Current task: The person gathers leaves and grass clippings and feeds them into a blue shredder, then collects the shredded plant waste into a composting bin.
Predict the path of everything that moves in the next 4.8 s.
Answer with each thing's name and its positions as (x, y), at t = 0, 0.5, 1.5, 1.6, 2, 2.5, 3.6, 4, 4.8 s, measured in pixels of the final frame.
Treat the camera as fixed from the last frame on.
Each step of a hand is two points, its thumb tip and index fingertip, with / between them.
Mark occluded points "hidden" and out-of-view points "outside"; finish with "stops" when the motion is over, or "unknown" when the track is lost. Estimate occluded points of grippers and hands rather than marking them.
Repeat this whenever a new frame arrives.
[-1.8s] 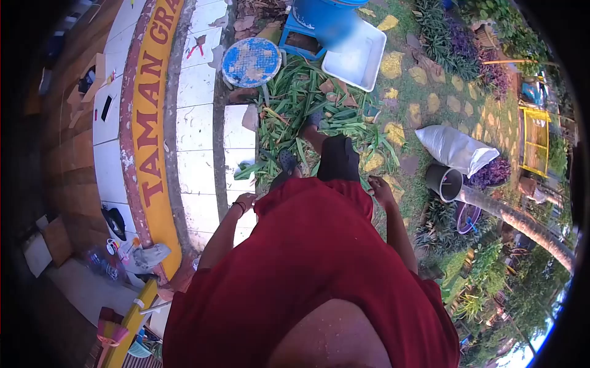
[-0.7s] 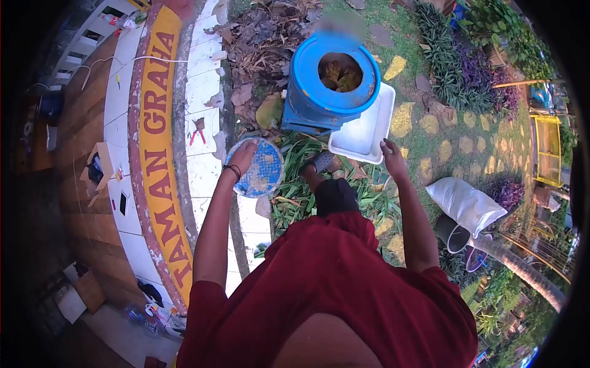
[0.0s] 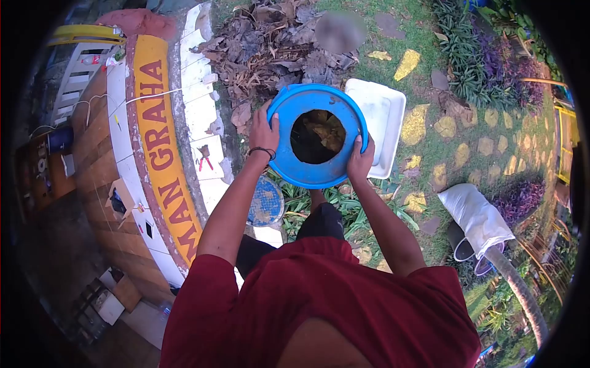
blue ring-shaped shredder lid: (317, 136) (310, 135) (317, 140) (317, 140) (227, 111) (198, 140) (180, 163) (185, 148) (197, 140)
large yellow leaf: (327, 134) (327, 134) (327, 134) (327, 134) (327, 134) (330, 132) (260, 85) stops
left hand: (275, 114)/(269, 101) (283, 114)/(274, 104) (273, 112)/(268, 102) (267, 109)/(263, 101) (172, 98)/(174, 100) (153, 142)/(159, 142) (152, 174)/(161, 176) (160, 149)/(165, 153) (172, 142)/(177, 145)
right hand: (361, 137)/(366, 132) (366, 139)/(373, 135) (362, 130)/(361, 125) (359, 127)/(360, 123) (330, 101)/(331, 99) (326, 139)/(330, 140) (265, 116)/(277, 116) (290, 152)/(316, 136) (294, 147)/(301, 145)

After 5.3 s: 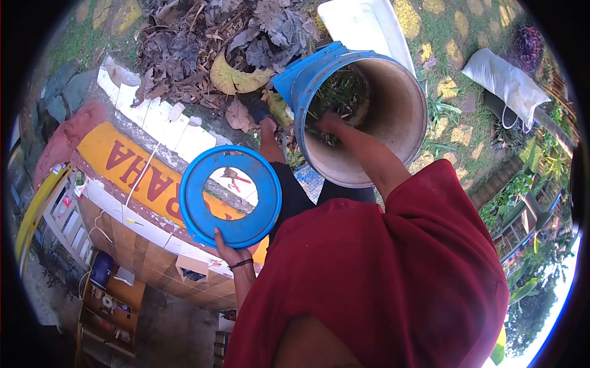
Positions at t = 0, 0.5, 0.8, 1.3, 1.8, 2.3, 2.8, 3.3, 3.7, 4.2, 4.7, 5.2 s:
blue ring-shaped shredder lid: (228, 191) (231, 187) (233, 188) (234, 187) (241, 179) (237, 189) (239, 188) (239, 186) stops
bunch of shredded grass clippings: (334, 109) (344, 114) (333, 95) (334, 95) (333, 101) (327, 102) (327, 101) (329, 116) (337, 118) (345, 111) (338, 120) (342, 120)
right hand: (316, 128)/(321, 121) (332, 107)/(333, 105) (330, 74)/(351, 67) (322, 73)/(327, 66) (329, 112)/(337, 89) (329, 99)/(326, 86) (319, 116)/(302, 100) (337, 137)/(336, 131) (351, 140)/(352, 132) (339, 121)/(346, 110) (331, 132)/(338, 121) (342, 126)/(341, 121)

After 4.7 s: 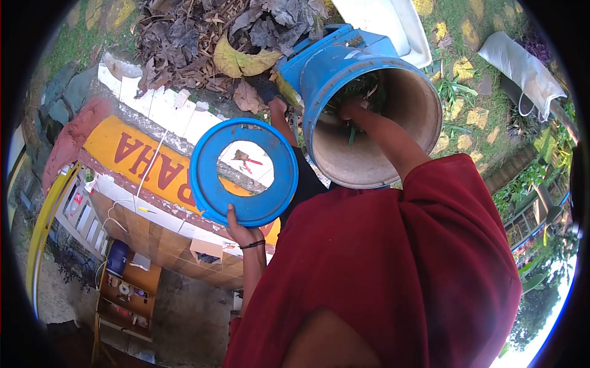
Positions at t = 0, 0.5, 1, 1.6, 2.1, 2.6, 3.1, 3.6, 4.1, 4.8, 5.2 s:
bunch of shredded grass clippings: (350, 101) (354, 102) (360, 102) (363, 109) (373, 102) (358, 99) (360, 95) (378, 90) (356, 102) (356, 106) (353, 105)
left hand: (230, 206)/(231, 199) (229, 207)/(231, 200) (229, 207)/(230, 198) (229, 208)/(230, 200) (230, 202)/(232, 194) (233, 202)/(234, 194) (234, 203)/(233, 196) (234, 202)/(234, 194) (239, 201)/(237, 194) stops
right hand: (343, 114)/(351, 102) (354, 107)/(353, 102) (353, 113)/(358, 102) (340, 109)/(350, 105) (353, 101)/(362, 98) (339, 111)/(351, 94) (354, 100)/(358, 98) (365, 89)/(372, 83) (347, 110)/(351, 104) (338, 116)/(347, 108) (334, 111)/(344, 105)

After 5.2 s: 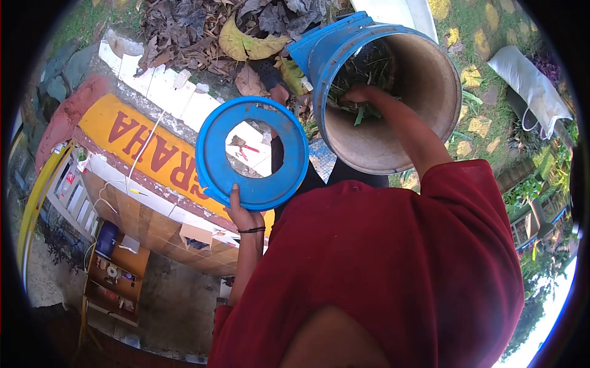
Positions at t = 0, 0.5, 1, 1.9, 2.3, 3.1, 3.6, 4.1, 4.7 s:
blue ring-shaped shredder lid: (252, 153) (253, 155) (255, 156) (258, 158) (262, 161) (258, 158) (261, 158) (248, 167) (218, 225)
bunch of shredded grass clippings: (360, 99) (374, 99) (379, 88) (380, 87) (372, 82) (365, 99) (359, 106) (363, 140) (476, 165)
left hand: (236, 185)/(234, 179) (236, 186)/(236, 179) (237, 187)/(235, 178) (239, 187)/(238, 177) (242, 190)/(240, 181) (240, 187)/(238, 178) (241, 188)/(240, 179) (229, 196)/(226, 184) (190, 258)/(192, 232)
right hand: (340, 103)/(351, 98) (349, 92)/(354, 92) (365, 84)/(373, 80) (370, 93)/(375, 86) (374, 79)/(373, 69) (356, 107)/(362, 98) (344, 116)/(347, 110) (354, 134)/(346, 142) (491, 159)/(478, 145)

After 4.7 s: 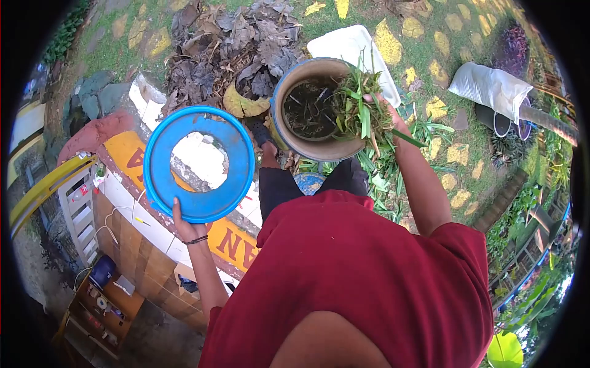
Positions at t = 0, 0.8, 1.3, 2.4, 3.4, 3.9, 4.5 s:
blue ring-shaped shredder lid: (199, 165) (298, 117) (320, 109) (333, 109) (329, 107) stops
bunch of shredded grass clippings: (364, 109) (458, 166) (464, 163) (478, 163) (475, 114) (508, 190) (512, 242)
left hand: (175, 200)/(182, 191) (258, 138)/(265, 131) (291, 129)/(277, 125) (353, 130)/(346, 121) (341, 126)/(335, 118) (376, 202)/(383, 199) (394, 242)/(391, 236)
right hand: (367, 95)/(361, 97) (457, 151)/(450, 143) (464, 158)/(456, 150) (467, 159)/(460, 152) (470, 96)/(460, 92) (504, 156)/(496, 148) (512, 227)/(514, 224)

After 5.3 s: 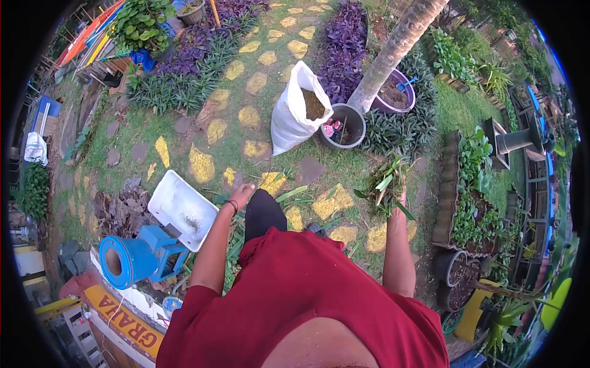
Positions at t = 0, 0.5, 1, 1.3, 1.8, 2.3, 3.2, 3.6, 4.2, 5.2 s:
bunch of shredded grass clippings: (386, 184) (339, 89) (301, 100) (299, 98) (296, 99) (300, 93) (300, 93) (300, 93) hidden hidden
left hand: (253, 185)/(252, 186) (288, 97)/(276, 106) (280, 86)/(283, 89) (282, 88)/(285, 90) (282, 76)/(283, 79) (283, 79)/(284, 80) (270, 82)/(272, 85) (261, 126)/(259, 129) (268, 254)/(269, 254) (255, 270)/(255, 269)
right hand: (402, 176)/(394, 171) (346, 78)/(338, 81) (296, 95)/(298, 102) (291, 86)/(296, 91) (294, 92)/(295, 92) (297, 87)/(299, 81) (306, 82)/(304, 82) (315, 92)/(314, 94) (281, 161)/(291, 169) (168, 222)/(171, 219)

